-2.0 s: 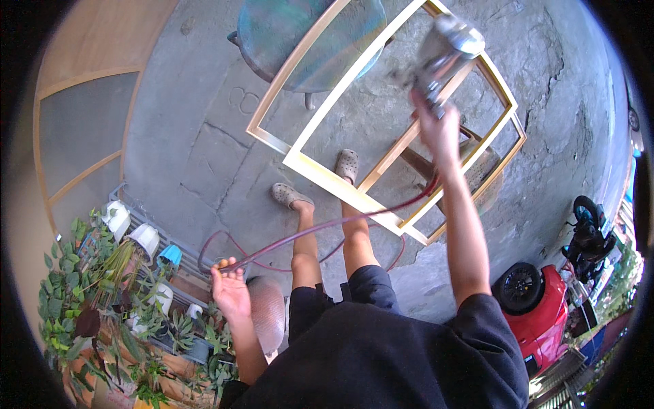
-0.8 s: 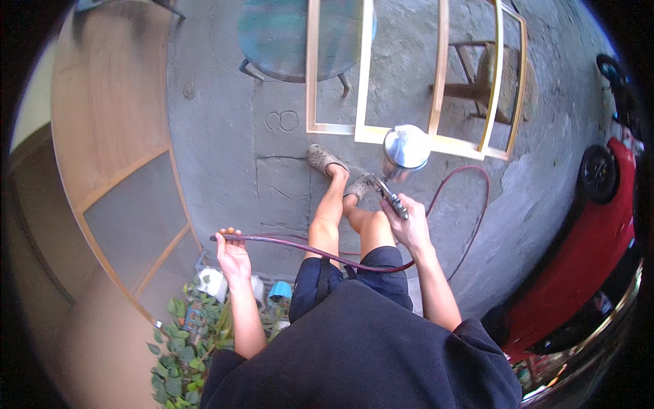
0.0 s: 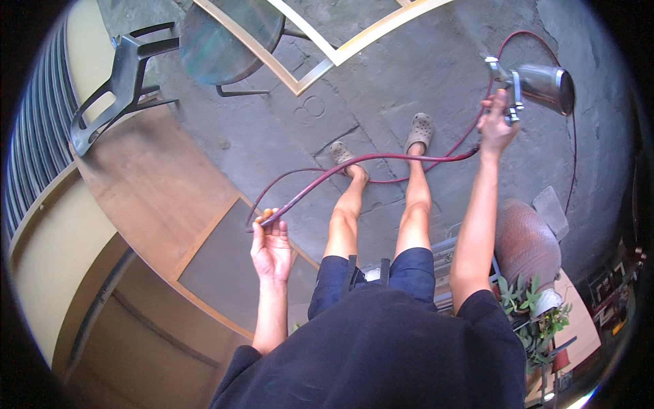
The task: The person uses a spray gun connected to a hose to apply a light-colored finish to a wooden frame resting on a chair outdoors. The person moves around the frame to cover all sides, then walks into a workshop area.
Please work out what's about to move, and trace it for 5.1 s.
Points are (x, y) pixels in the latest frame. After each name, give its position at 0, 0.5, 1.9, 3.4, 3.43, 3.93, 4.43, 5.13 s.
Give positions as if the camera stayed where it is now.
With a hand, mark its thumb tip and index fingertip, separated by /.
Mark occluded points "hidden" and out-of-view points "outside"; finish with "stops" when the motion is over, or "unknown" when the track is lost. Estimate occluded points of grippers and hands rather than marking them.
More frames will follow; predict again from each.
silver spray gun with paint cup: (523, 87) (386, 126) (417, 102) (435, 70) (426, 75) outside hidden outside
red air hose: (358, 160) (307, 197) (314, 181) (312, 173) (307, 177) (329, 125) (328, 2) (231, 70)
left hand: (252, 226)/(259, 217) (213, 222)/(219, 217) (205, 209)/(212, 202) (197, 179)/(206, 172) (193, 180)/(201, 173) (198, 161)/(208, 154) (177, 118)/(183, 107) (132, 177)/(134, 164)
right hand: (497, 91)/(489, 96) (366, 154)/(371, 149) (391, 131)/(395, 131) (409, 103)/(415, 110) (393, 115)/(400, 120) (466, 15)/(476, 40) unknown

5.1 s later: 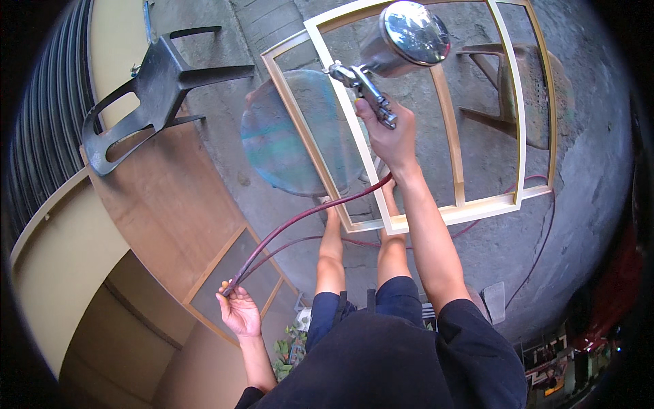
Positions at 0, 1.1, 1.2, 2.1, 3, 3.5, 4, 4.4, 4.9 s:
silver spray gun with paint cup: (383, 59) outside outside outside (345, 110) (317, 309) (334, 338) (332, 349) (294, 185)
red air hose: (307, 214) (372, 187) (355, 193) (394, 156) (255, 203) (251, 199) (233, 238) (237, 258) (183, 102)
left hand: (216, 296)/(220, 289) (243, 253)/(248, 248) (223, 249)/(228, 244) (252, 244)/(258, 239) (166, 224)/(171, 221) (167, 159)/(176, 158) (167, 211)/(162, 206) (169, 222)/(176, 218) (111, 102)/(119, 95)
right hand: (358, 100)/(364, 104) (477, 17)/(480, 43) (430, 23)/(438, 45) outside/(516, 16) (298, 150)/(304, 152) (273, 302)/(287, 292) (308, 325)/(312, 315) (328, 336)/(328, 321) (273, 160)/(270, 156)

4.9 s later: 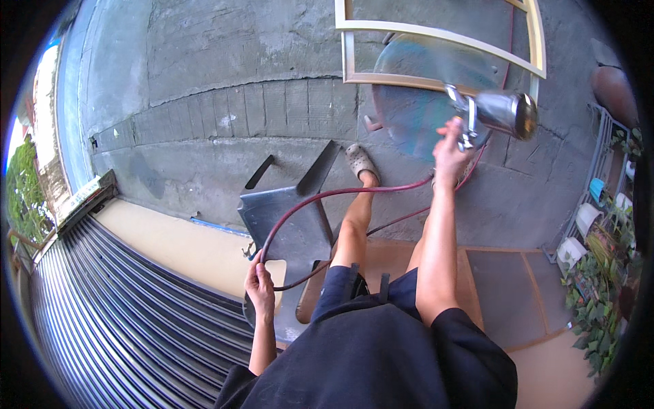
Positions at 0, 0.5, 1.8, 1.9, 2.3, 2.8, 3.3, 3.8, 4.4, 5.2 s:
silver spray gun with paint cup: (484, 112) (346, 80) (566, 133) (543, 121) (404, 83) (435, 69) (581, 131) (560, 98) (302, 21) (623, 130)
red air hose: (329, 192) (276, 195) (448, 160) (418, 158) (279, 170) (297, 162) (466, 163) (409, 150) (241, 132) (463, 72)
left hand: (260, 264)/(262, 253) (226, 259)/(228, 249) (369, 226)/(366, 208) (336, 223)/(333, 207) (209, 236)/(212, 223) (222, 229)/(223, 214) (382, 231)/(382, 211) (284, 171)/(291, 159) (161, 141)/(170, 135) (286, 75)/(302, 64)
right hand: (453, 118)/(444, 126) (321, 110)/(332, 113) (550, 129)/(536, 133) (522, 120)/(510, 125) (375, 101)/(376, 109) (403, 87)/(404, 97) (565, 127)/(552, 134) (536, 104)/(528, 119) (280, 54)/(295, 64) (613, 110)/(602, 110)

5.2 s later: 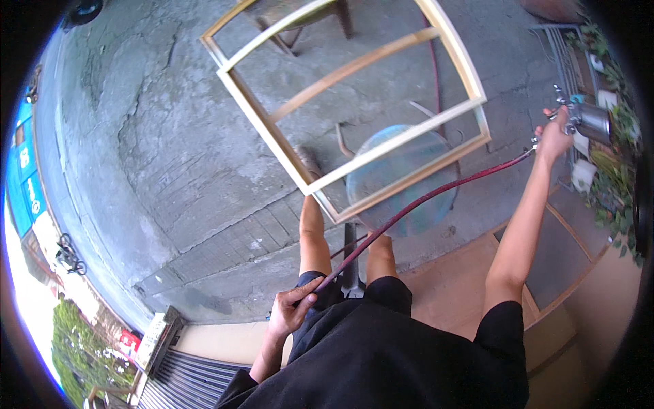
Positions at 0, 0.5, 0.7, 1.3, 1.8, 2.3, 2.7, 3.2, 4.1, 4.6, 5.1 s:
silver spray gun with paint cup: (579, 118) (353, 41) (295, 69) (390, 4) outside outside (217, 53) (501, 1) (544, 317) (574, 282) (603, 278)
red air hose: (414, 204) (263, 210) (241, 226) (306, 168) (355, 119) (296, 189) (265, 208) (367, 127) (403, 271) (442, 253) (502, 241)
left hand: (316, 296)/(318, 280) (192, 286)/(205, 281) (183, 289)/(194, 292) (212, 258)/(221, 253) (257, 237)/(264, 223) (192, 252)/(202, 247) (188, 262)/(196, 256) (274, 267)/(273, 246) (316, 272)/(306, 271) (366, 269)/(350, 270) (461, 247)/(447, 250)
right hand: (563, 105)/(551, 107) (328, 67)/(328, 80) (272, 105)/(278, 113) (366, 25)/(369, 39) outside (287, 24)/(309, 43) (219, 88)/(238, 95) outside/(467, 11) (530, 313)/(522, 307) (563, 284)/(557, 277) (595, 281)/(593, 271)

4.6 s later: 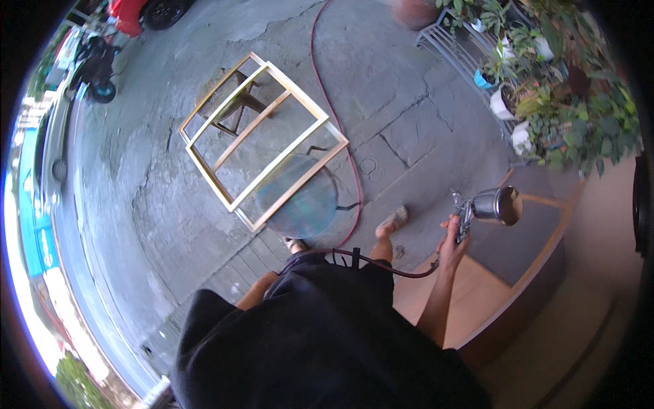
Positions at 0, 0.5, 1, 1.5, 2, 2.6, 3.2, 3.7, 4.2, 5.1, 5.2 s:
silver spray gun with paint cup: (480, 210) (550, 192) (564, 112) outside outside outside outside (104, 60) (95, 161) (197, 244) (199, 229)
red air hose: (363, 258) (422, 231) (461, 183) (466, 103) (396, 25) outside (222, 23) (188, 60) (160, 115) (193, 168) (189, 159)
left hand: (286, 271)/(279, 278) (360, 238)/(353, 247) (405, 191)/(397, 198) (414, 131)/(409, 136) (390, 70)/(392, 87) (334, 33)/(344, 38) (282, 1)/(288, 2) (234, 34)/(238, 31) (196, 59)/(199, 59) (149, 125)/(149, 122) (149, 119)/(149, 115)
right hand: (456, 217)/(451, 217) (534, 200)/(527, 194) (554, 126)/(546, 124) outside/(494, 1) outside outside outside (113, 56)/(116, 60) (101, 148)/(106, 146) (199, 242)/(202, 238) (196, 223)/(197, 220)

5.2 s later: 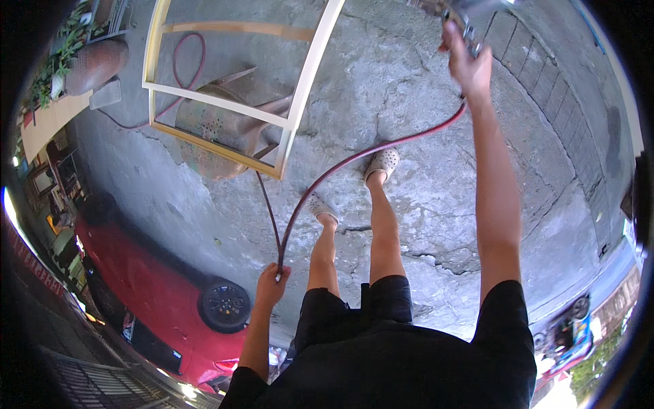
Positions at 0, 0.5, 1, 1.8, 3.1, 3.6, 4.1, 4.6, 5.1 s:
silver spray gun with paint cup: (462, 15) (388, 145) (389, 11) (367, 28) (145, 19) (153, 10) outside (88, 175) (37, 174)
red air hose: (349, 158) (321, 215) (346, 183) (342, 205) (168, 152) (186, 138) (202, 114) (172, 192) (134, 171)
left hand: (288, 267)/(285, 269) (263, 273)/(265, 279) (271, 263)/(271, 270) (256, 263)/(258, 267) (113, 217)/(114, 217) (128, 224)/(128, 222) (160, 232)/(158, 230) (131, 215)/(132, 216) (116, 215)/(115, 213)
right hand: (450, 22)/(447, 40) (373, 191)/(378, 180) (370, 62)/(392, 79) (354, 82)/(380, 98) (146, 41)/(164, 45) (151, 33)/(173, 37) outside (98, 184)/(108, 183) (49, 191)/(53, 184)

